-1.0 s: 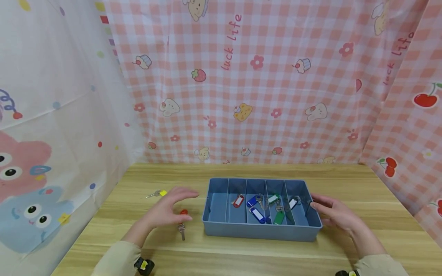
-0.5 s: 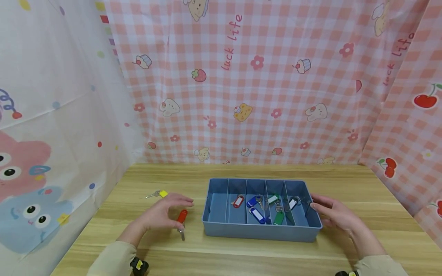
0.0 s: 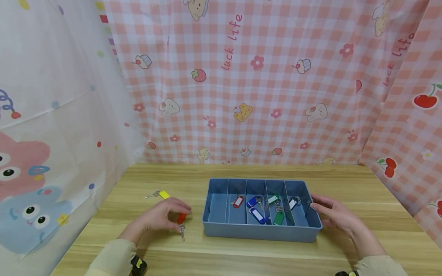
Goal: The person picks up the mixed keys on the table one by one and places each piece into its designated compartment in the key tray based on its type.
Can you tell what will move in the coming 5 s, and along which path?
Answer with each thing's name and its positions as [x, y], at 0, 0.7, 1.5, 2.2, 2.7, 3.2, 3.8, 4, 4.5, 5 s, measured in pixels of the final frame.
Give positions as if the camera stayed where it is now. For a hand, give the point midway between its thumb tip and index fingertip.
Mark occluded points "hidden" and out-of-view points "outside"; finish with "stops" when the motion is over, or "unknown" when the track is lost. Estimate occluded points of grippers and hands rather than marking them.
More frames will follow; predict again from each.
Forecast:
key with red tag: [182, 222] [181, 222] [180, 223] [182, 226] [183, 224] [182, 220] [182, 215] [182, 213] [185, 209] [191, 204]
left hand: [188, 218] [186, 219] [184, 219] [184, 219] [185, 214] [184, 210] [184, 203] [185, 202] [188, 198] [192, 193]

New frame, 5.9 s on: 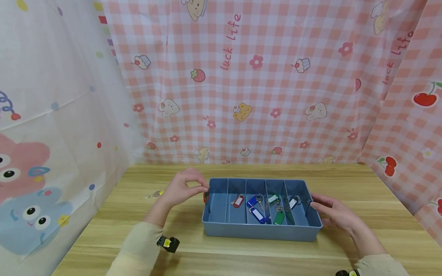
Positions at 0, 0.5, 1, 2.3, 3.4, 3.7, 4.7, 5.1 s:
key with red tag: [206, 197] [221, 197] [233, 202] [238, 209] stops
left hand: [208, 186] [223, 187] [235, 192] [237, 189] [205, 181] [193, 177] [172, 174] [168, 177]

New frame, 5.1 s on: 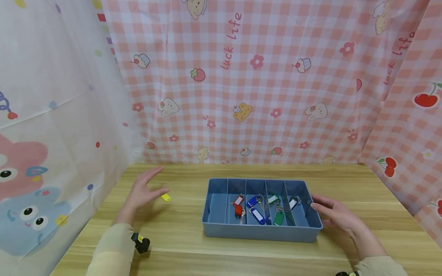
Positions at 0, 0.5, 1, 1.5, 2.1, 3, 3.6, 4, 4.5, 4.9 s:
key with yellow tag: [164, 197] [164, 197] [164, 197] [164, 197] [163, 195] [163, 197] [164, 198] [167, 196] [169, 192] [175, 188]
left hand: [167, 177] [164, 181] [161, 183] [161, 186] [161, 189] [160, 191] [161, 191] [164, 188] [168, 182] [176, 177]

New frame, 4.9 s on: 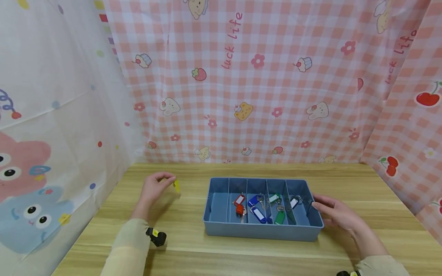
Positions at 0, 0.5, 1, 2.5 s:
key with yellow tag: [177, 186] [191, 177] [205, 176] hidden
left hand: [177, 176] [190, 169] [204, 168] unknown

